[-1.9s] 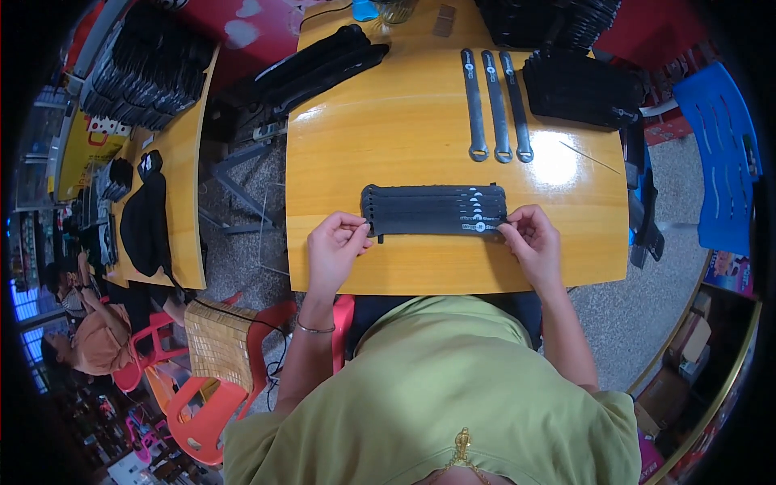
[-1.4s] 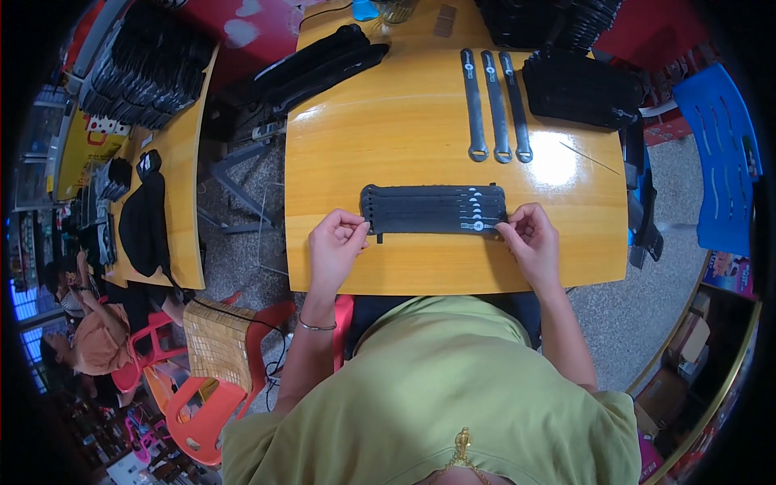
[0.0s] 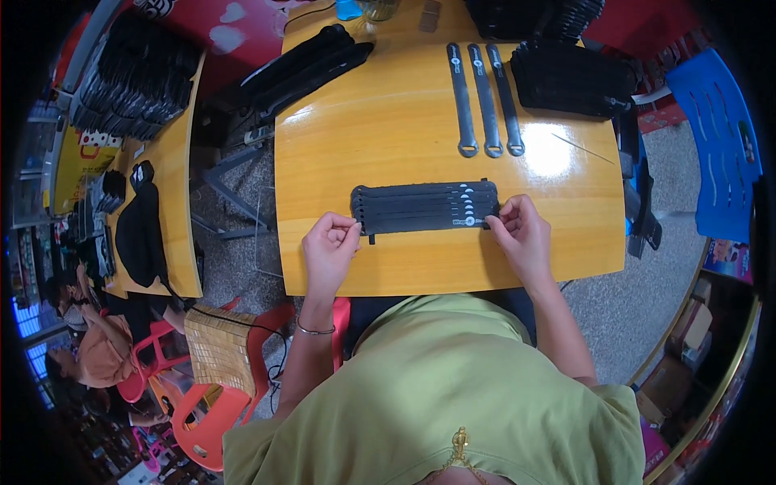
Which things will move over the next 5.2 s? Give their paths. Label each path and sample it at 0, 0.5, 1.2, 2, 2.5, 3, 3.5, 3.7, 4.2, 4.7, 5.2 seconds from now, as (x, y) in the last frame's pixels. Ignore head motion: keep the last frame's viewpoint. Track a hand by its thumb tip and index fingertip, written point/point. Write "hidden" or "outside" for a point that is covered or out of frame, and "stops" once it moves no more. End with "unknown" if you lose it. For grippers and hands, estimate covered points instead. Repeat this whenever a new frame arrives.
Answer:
black strap with white logo: (462, 98) (462, 98) (462, 98) (395, 109) (455, 236) (433, 237) (429, 232) stops
left hand: (361, 222)/(357, 224) (361, 222)/(358, 223) (417, 179)/(414, 159) (390, 141)/(385, 123) (408, 244)/(412, 233) (366, 237)/(369, 229) (362, 228)/(358, 227) stops
right hand: (493, 214)/(509, 211) (492, 214)/(505, 212) (508, 213)/(511, 209) (502, 219)/(511, 201) (513, 232)/(515, 212) (505, 231)/(508, 219) (499, 228)/(506, 221) (498, 226)/(506, 220) (495, 223)/(506, 218) stops

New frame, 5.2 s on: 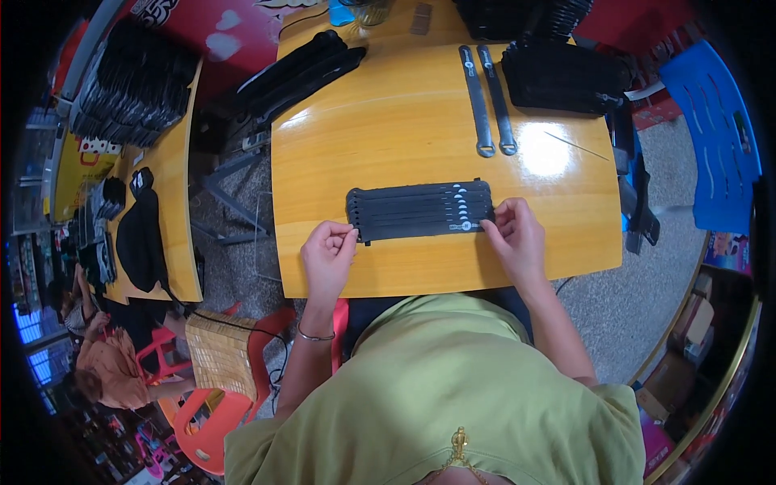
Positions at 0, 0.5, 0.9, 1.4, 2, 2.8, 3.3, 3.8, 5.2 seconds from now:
black strap with white logo: (478, 99) (478, 99) (478, 99) (393, 103) (454, 258) (425, 243) (422, 236) stops
left hand: (357, 228)/(354, 230) (352, 221)/(346, 218) (483, 151)/(492, 131) (383, 137)/(379, 126) (404, 251)/(412, 241) (364, 241)/(364, 235) (359, 233)/(354, 235) stops
right hand: (488, 219)/(504, 209) (499, 218)/(511, 198) (508, 215)/(517, 200) (505, 216)/(513, 201) (507, 234)/(523, 203) (496, 230)/(493, 222) (491, 229)/(496, 223) (488, 228)/(500, 226) (490, 221)/(502, 218)

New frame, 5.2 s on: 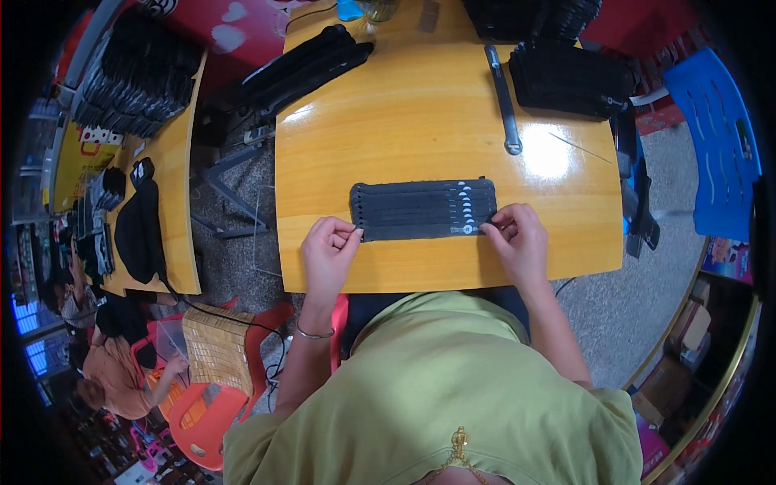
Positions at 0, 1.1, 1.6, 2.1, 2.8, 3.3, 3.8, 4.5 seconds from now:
black strap with white logo: (504, 98) (469, 215) (428, 250) (425, 241) stops
left hand: (361, 227)/(355, 230) (403, 228)/(408, 222) (364, 243)/(367, 238) (360, 237)/(359, 235) stops
right hand: (494, 220)/(506, 217) (488, 209)/(491, 198) (499, 245)/(499, 235) (497, 238)/(502, 233) (498, 233)/(507, 231) (496, 232)/(509, 232) (495, 228)/(510, 228) (494, 228)/(508, 225)

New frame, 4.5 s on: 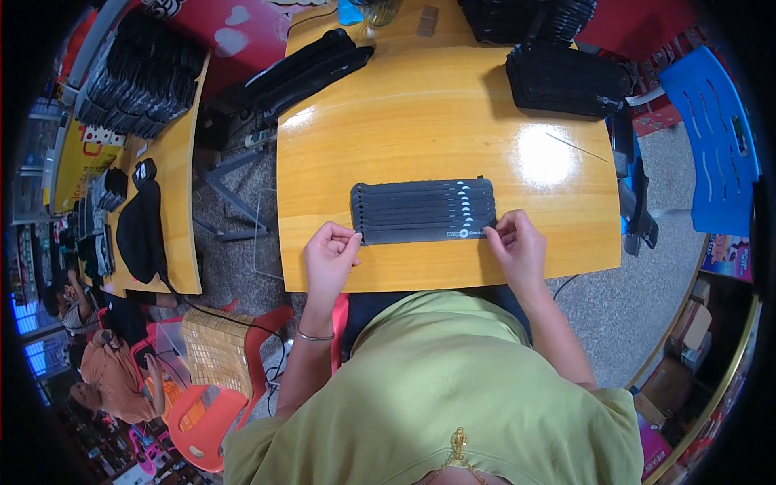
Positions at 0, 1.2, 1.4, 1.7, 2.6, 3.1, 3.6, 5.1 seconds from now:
sheet of overlapped black straps: (423, 211) (423, 211) (423, 211) (423, 211) (423, 211) (423, 211) (417, 207) (446, 252)
left hand: (362, 232)/(356, 235) (426, 214)/(415, 174) (424, 215)/(413, 175) (421, 215)/(413, 173) (424, 220)/(413, 177) (391, 218)/(374, 181) unknown
right hand: (492, 226)/(506, 223) (413, 226)/(423, 173) unknown

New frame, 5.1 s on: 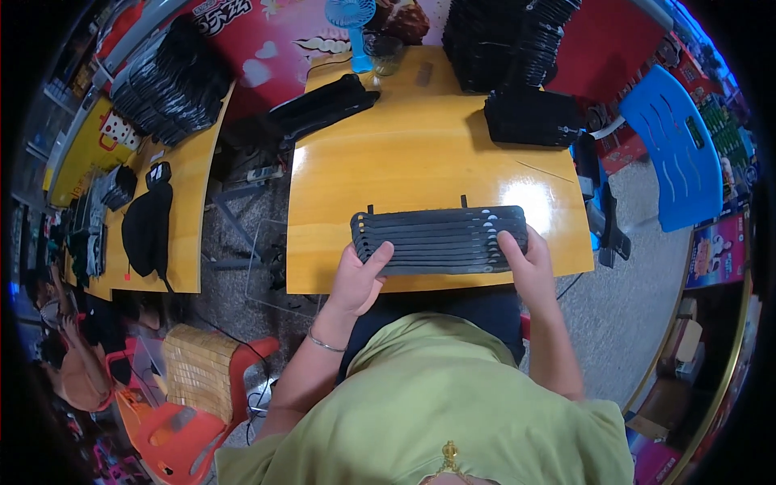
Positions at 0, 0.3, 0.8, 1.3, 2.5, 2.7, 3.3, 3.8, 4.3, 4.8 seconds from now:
sheet of overlapped black straps: (439, 240) (443, 238) (446, 239) (451, 233) (538, 107) stops
left hand: (390, 241)/(394, 227) (396, 236)/(402, 223) (398, 232)/(402, 220) (405, 222)/(411, 212) (505, 91)/(504, 99) (504, 91)/(502, 98) (502, 94)/(500, 99) (501, 93)/(499, 101) (503, 94)/(498, 98) (504, 95)/(513, 76)
right hand: (501, 231)/(497, 225) (504, 224)/(499, 220) (532, 209)/(508, 216) (531, 212)/(518, 219) (579, 97)/(579, 100) (578, 97)/(578, 100) (576, 98)/(576, 101) (575, 100)/(576, 105) stops

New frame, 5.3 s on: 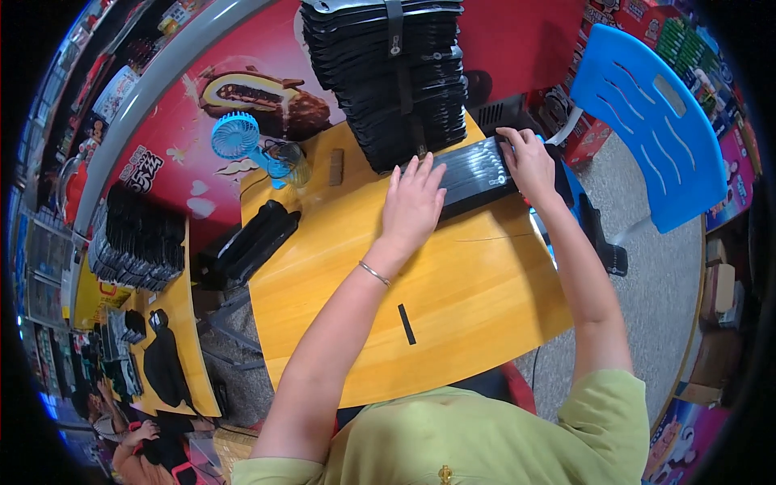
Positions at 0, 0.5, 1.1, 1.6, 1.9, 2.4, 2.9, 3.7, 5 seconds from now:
bundle of black straps: (268, 246) (268, 246) (268, 246) (274, 253) (284, 272) (338, 332) (253, 345) (282, 349) (324, 358)
bundle of black straps: (272, 247) (272, 247) (272, 247) (280, 252) (292, 270) (358, 323) (445, 284) (269, 246) (269, 246)
left hand: (445, 187)/(446, 163) (446, 189)/(447, 162) (344, 228)/(334, 210) (278, 258)/(265, 244) (286, 279)/(274, 269) (339, 340)/(339, 327) (254, 348)/(258, 332) (282, 362)/(274, 346) (312, 358)/(334, 343)
right hand: (507, 144)/(507, 131) (502, 140)/(497, 132) (551, 205)/(545, 196) (473, 306)/(469, 298) (474, 303)/(470, 294) (346, 360)/(350, 317) (429, 302)/(423, 294) (285, 341)/(280, 329) (571, 324)/(572, 314)

